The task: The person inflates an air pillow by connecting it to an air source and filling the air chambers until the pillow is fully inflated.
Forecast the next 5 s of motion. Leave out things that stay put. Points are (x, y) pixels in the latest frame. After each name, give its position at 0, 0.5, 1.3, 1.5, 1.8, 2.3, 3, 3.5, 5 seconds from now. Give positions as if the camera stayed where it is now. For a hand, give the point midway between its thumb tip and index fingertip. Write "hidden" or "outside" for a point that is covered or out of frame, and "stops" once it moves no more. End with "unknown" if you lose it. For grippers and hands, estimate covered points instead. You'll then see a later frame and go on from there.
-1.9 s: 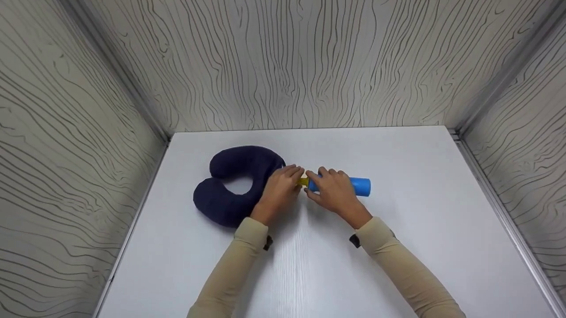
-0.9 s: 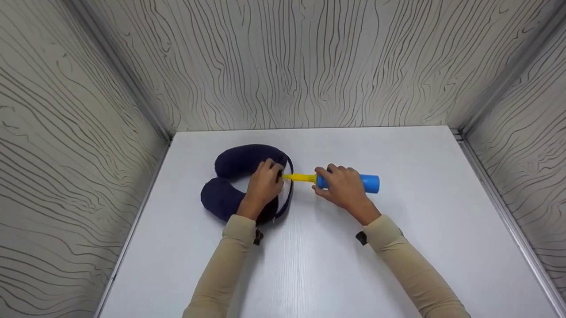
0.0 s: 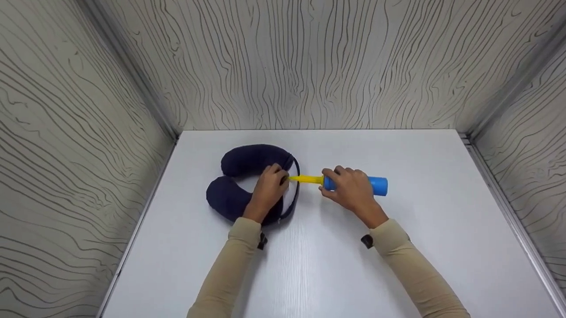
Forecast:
blue hand pump with yellow nozzle: (342, 183) (342, 190) (374, 184) (378, 183) (382, 180) (386, 174) (404, 174) (415, 175) (426, 188)
right hand: (328, 188) (329, 192) (362, 181) (366, 179) (371, 176) (389, 178) (405, 172) (420, 174) (431, 191)

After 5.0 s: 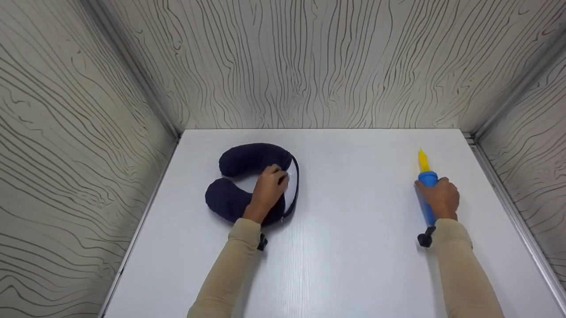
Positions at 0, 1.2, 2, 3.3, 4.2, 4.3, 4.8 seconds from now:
navy U-shaped neck pillow: (267, 183) (267, 183) (268, 183) (284, 184) stops
left hand: (295, 184) (296, 184) (296, 185) (313, 185) stops
right hand: (435, 191) (435, 192) (438, 184) (346, 179) (318, 183) stops

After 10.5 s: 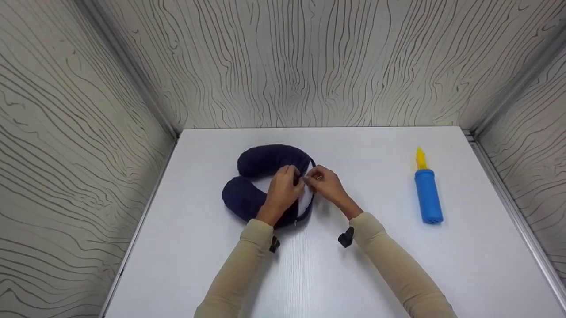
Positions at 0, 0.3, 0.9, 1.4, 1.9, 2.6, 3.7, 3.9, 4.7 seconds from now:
right hand: (313, 186) (313, 186) (312, 186) (315, 177) (323, 179) (322, 185) (308, 228) stops

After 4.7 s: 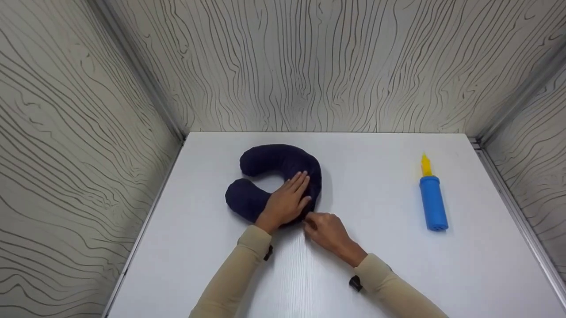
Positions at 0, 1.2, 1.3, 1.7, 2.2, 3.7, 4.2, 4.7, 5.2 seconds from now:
right hand: (312, 232) (319, 231) (320, 230) (322, 226) (325, 220) (330, 206) (330, 202) (332, 199) (333, 194)

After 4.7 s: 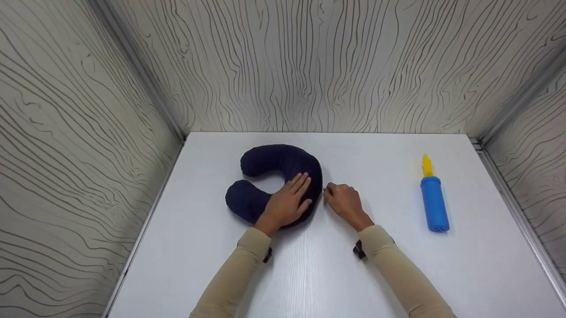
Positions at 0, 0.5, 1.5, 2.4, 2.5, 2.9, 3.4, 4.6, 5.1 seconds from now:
left hand: (317, 196) (317, 197) (318, 199) (320, 204) (320, 204) (315, 202) (302, 199) (326, 187) (326, 188)
right hand: (333, 199) (334, 194) (334, 191) (332, 186) (332, 185) (335, 194) (331, 204) (326, 210) (329, 208)

